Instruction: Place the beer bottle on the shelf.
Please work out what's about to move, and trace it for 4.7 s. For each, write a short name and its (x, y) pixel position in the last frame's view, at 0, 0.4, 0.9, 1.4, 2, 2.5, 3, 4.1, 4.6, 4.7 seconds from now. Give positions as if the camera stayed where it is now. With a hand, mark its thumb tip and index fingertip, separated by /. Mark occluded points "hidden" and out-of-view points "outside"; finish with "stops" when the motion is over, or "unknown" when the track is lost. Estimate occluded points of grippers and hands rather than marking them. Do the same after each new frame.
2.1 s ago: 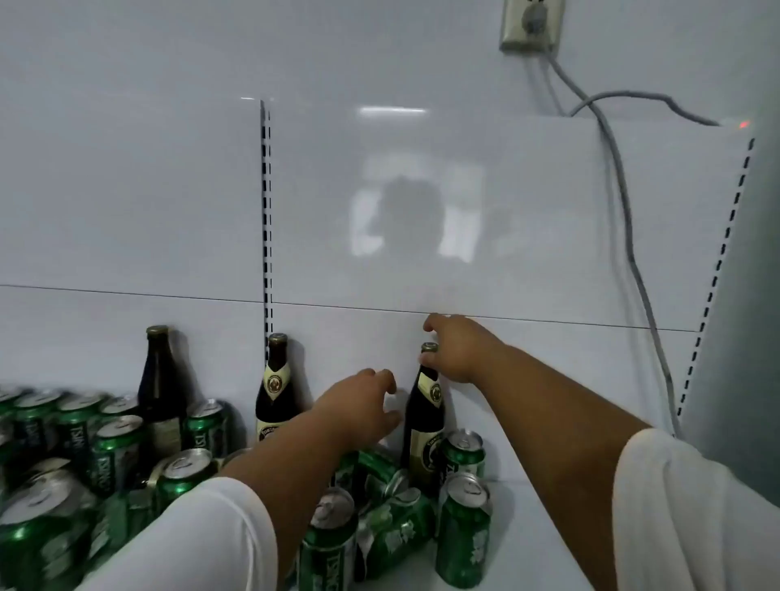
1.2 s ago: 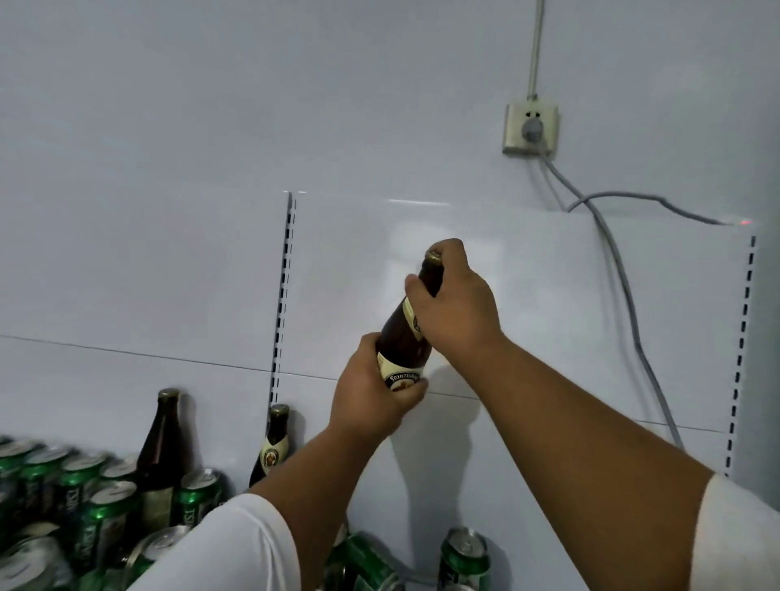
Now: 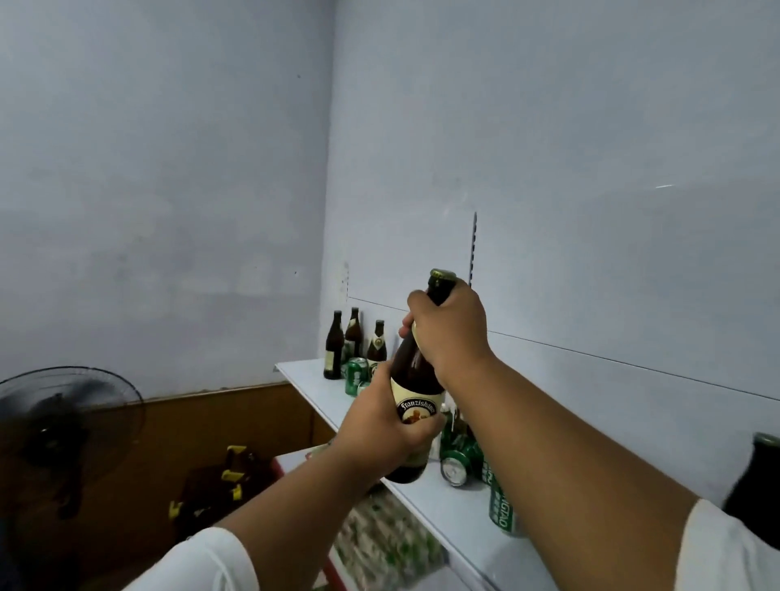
brown beer bottle with cream label: (418, 380) (345, 345) (271, 339) (308, 334) (326, 346) (320, 344) (321, 345) (322, 336) stops
left hand: (445, 419)/(419, 371) (366, 366)/(346, 342) (285, 355)/(276, 341) (319, 351)/(313, 340) (331, 364)/(332, 352) (322, 351)/(321, 346) (322, 355)/(328, 348) (318, 345)/(316, 335) (324, 363)/(330, 360) (329, 365)/(334, 363)
right hand: (419, 299)/(418, 299) (344, 291)/(345, 294) (268, 299)/(271, 306) (305, 301)/(312, 310) (325, 320)/(333, 324) (321, 313)/(335, 306) (327, 318)/(335, 316) (321, 305)/(328, 306) (339, 338)/(343, 338) (345, 354)/(351, 352)

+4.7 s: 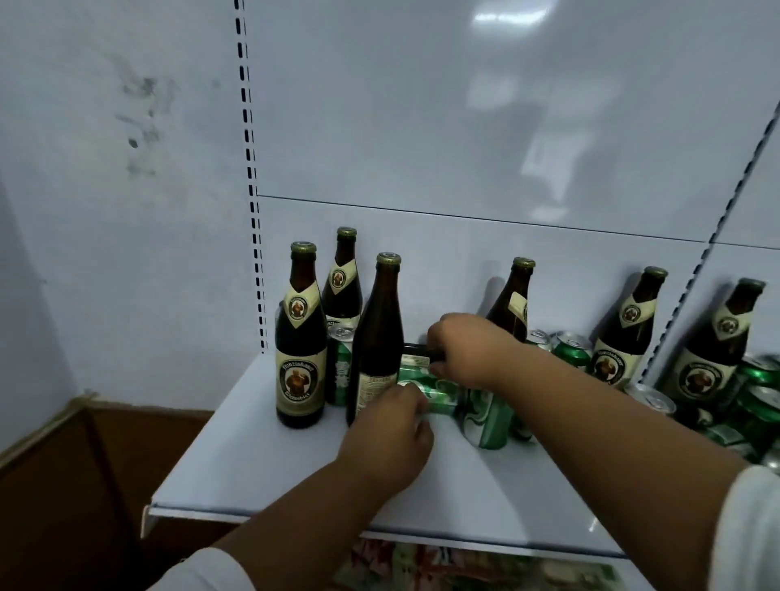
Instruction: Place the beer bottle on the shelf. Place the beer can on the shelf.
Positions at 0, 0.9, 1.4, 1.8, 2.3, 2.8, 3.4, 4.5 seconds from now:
green Snow beer can: (431, 390) (434, 380) (459, 425) (551, 446) (569, 445) stops
brown beer bottle with cream label: (416, 356) (416, 356) (416, 356) (416, 356) (416, 356) (401, 360) (437, 339) (447, 314)
left hand: (426, 414)/(427, 402) (438, 420)/(439, 396) (464, 445)/(445, 390) (557, 467)/(538, 412) (544, 432)/(538, 420) (449, 364)/(452, 343) (441, 345)/(440, 322) (530, 335)/(545, 324)
right hand: (433, 364)/(437, 352) (427, 374)/(424, 327) (462, 425)/(460, 379) (559, 447)/(561, 402) (565, 389)/(564, 370) (493, 307)/(490, 316) (522, 244)/(514, 247) (562, 289)/(548, 286)

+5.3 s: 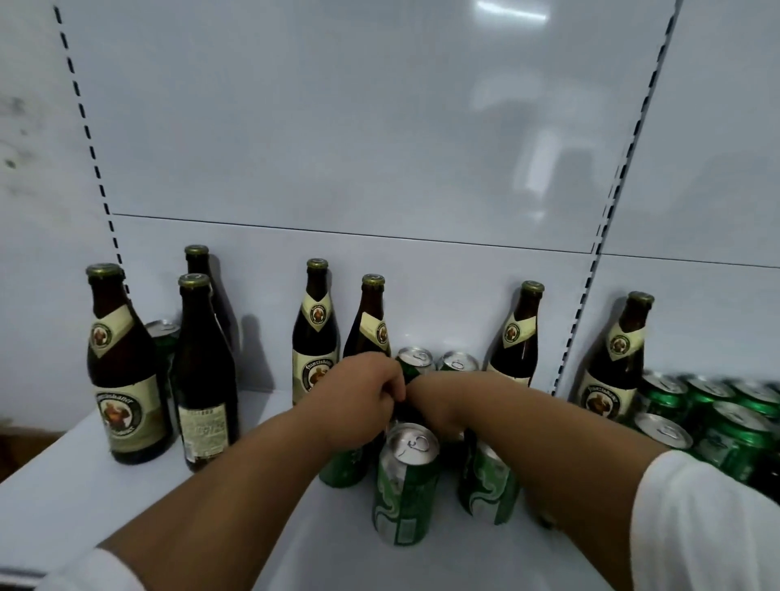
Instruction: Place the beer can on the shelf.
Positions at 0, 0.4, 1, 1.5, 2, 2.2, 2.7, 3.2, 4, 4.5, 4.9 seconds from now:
green Snow beer can: (425, 400) (454, 381) (465, 391) (448, 432) (437, 401) stops
brown beer bottle with cream label: (551, 446) (551, 446) (551, 446) (551, 446) (547, 450) (550, 443) (556, 431) (577, 405) (566, 369) (564, 358) (564, 358)
green Tsingtao beer can: (573, 496) (573, 496) (573, 496) (573, 496) (573, 496) (573, 496) (573, 496) (573, 496) (573, 496) (573, 512) (576, 469)
left hand: (385, 389)/(404, 397) (440, 357)/(441, 343) (470, 378)/(464, 338) (459, 416)/(457, 378) (549, 429)/(518, 423) (545, 439)/(517, 425) (567, 439)/(555, 398) (574, 434)/(553, 396) (544, 390)/(542, 401) (617, 526)/(573, 476) (616, 454)/(596, 406)
right hand: (441, 437)/(410, 413) (450, 406)/(455, 361) (501, 389)/(486, 378) (530, 433)/(515, 411) (561, 462)/(541, 428) (561, 458)/(543, 430) (575, 420)/(549, 376) (615, 346)/(622, 334) (599, 311)/(592, 288) (623, 411)/(627, 425) (662, 409)/(644, 417)

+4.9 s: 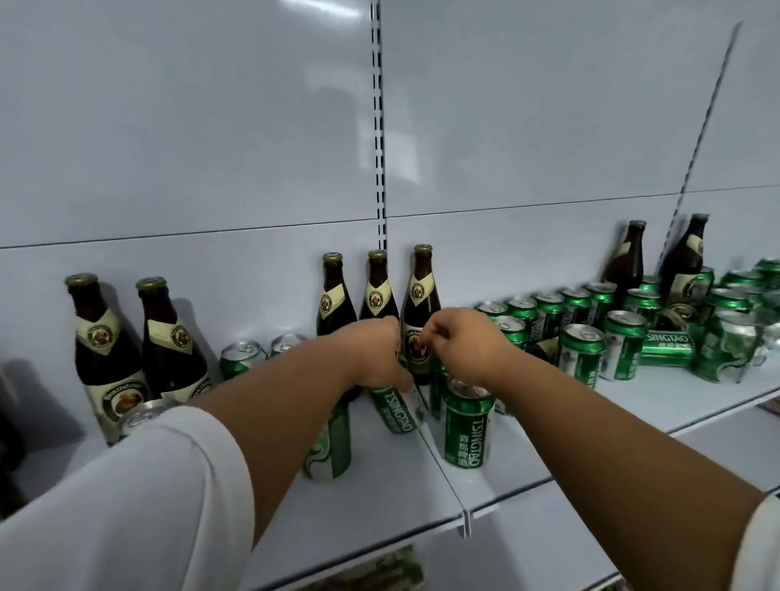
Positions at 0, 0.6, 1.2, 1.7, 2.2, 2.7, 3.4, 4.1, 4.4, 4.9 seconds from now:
green Tsingtao beer can: (392, 405) (369, 395) (395, 386) stops
green Tsingtao beer can: (467, 423) (467, 423) (467, 423) (471, 420) (566, 384) (569, 383) (563, 385) stops
green Tsingtao beer can: (504, 389) (504, 389) (504, 389) (504, 389) (504, 389) (518, 373) (514, 376) (533, 372) stops
brown beer bottle with cream label: (547, 351) (547, 351) (547, 351) (547, 351) hidden hidden hidden hidden (576, 337) (572, 328)
left hand: (412, 381)/(396, 347) (394, 359)/(372, 346) (447, 359)/(437, 345) (489, 397)/(484, 363) (509, 374)/(520, 351) (516, 386)/(517, 354) (509, 368)/(490, 347) (553, 338)/(552, 334) (556, 352)/(540, 348) (560, 344)/(554, 323)
right hand: (437, 334)/(428, 345) (402, 384)/(388, 390) (417, 415)/(402, 413) (452, 420)/(489, 392) (556, 385)/(578, 357) (568, 380)/(600, 348) (592, 372)/(590, 370) (623, 330)/(592, 346) (618, 316)/(571, 346) (603, 322)/(570, 336)

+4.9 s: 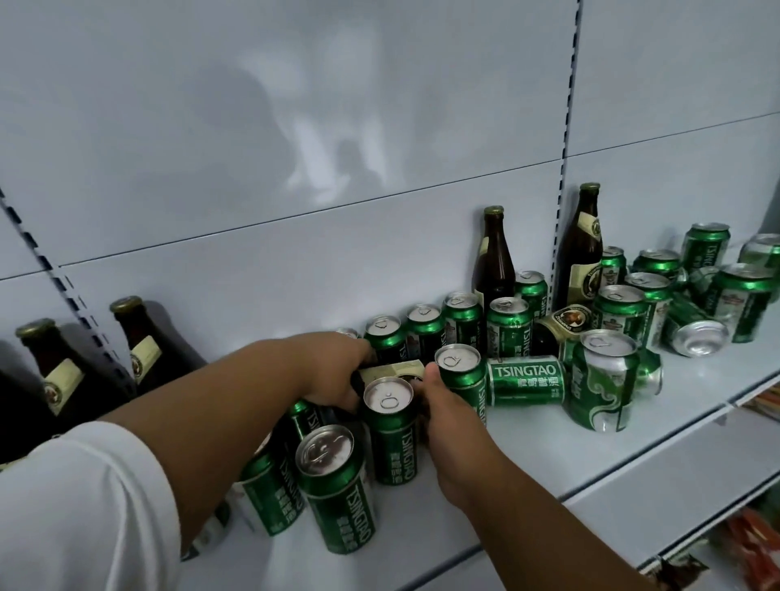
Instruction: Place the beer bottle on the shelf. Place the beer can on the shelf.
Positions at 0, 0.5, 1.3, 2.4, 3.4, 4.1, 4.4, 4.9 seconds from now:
brown beer bottle with cream label: (392, 375) (389, 331) (376, 275) (376, 331) stops
green Tsingtao beer can: (525, 380) (525, 380) hidden hidden (502, 388) (513, 354) (500, 361) (518, 376)
left hand: (363, 408)/(372, 371) (377, 311)/(373, 287) (342, 302)/(320, 289) (370, 351)/(347, 335) (483, 340)/(484, 328) (514, 350)/(504, 315) (504, 349)/(499, 318) (571, 292)/(569, 285)
right hand: (424, 368)/(388, 388) (429, 342)/(400, 358) (416, 227)/(422, 202) (371, 314)/(383, 280) (511, 379)/(484, 361) (539, 347)/(520, 320) (568, 307)/(560, 303) (591, 266)/(575, 277)

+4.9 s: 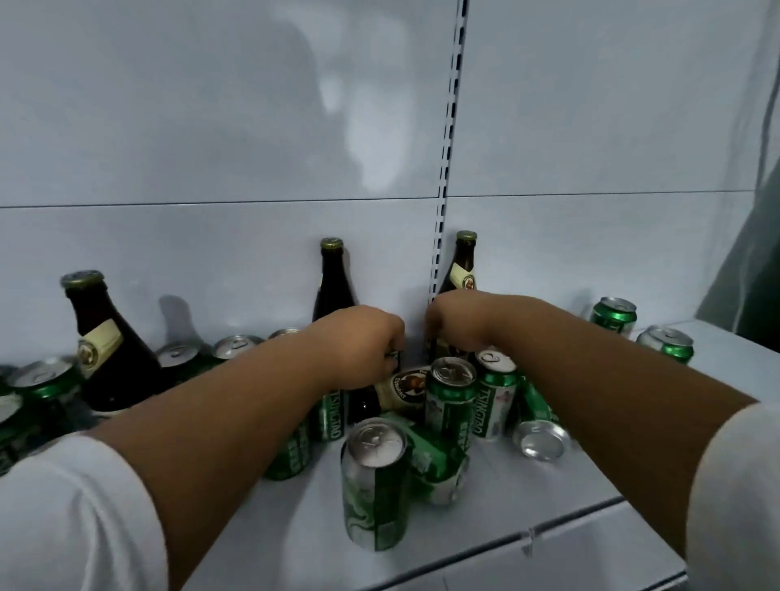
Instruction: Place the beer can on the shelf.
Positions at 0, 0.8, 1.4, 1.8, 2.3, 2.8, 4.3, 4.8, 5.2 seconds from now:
brown beer bottle with cream label: (400, 391) (421, 372) (437, 351) (435, 320) (431, 319) stops
green Snow beer can: (429, 461) (429, 461) (429, 461) (429, 461) (429, 461) (437, 462) (257, 513) (297, 516) (329, 541)
left hand: (394, 359)/(398, 349) (419, 416)/(427, 380) (415, 390)/(423, 344) (436, 349)/(424, 305) (431, 337)/(403, 306) (425, 407)/(391, 397) (293, 548)/(249, 516) (312, 548)/(264, 539) (542, 568)/(522, 562)
right hand: (447, 328)/(431, 336) (497, 332)/(481, 346) (488, 299)/(502, 306) (420, 254)/(435, 241) (433, 260)/(428, 236) (442, 324)/(439, 314) (251, 489)/(262, 468) (342, 489)/(336, 464) (552, 508)/(546, 484)

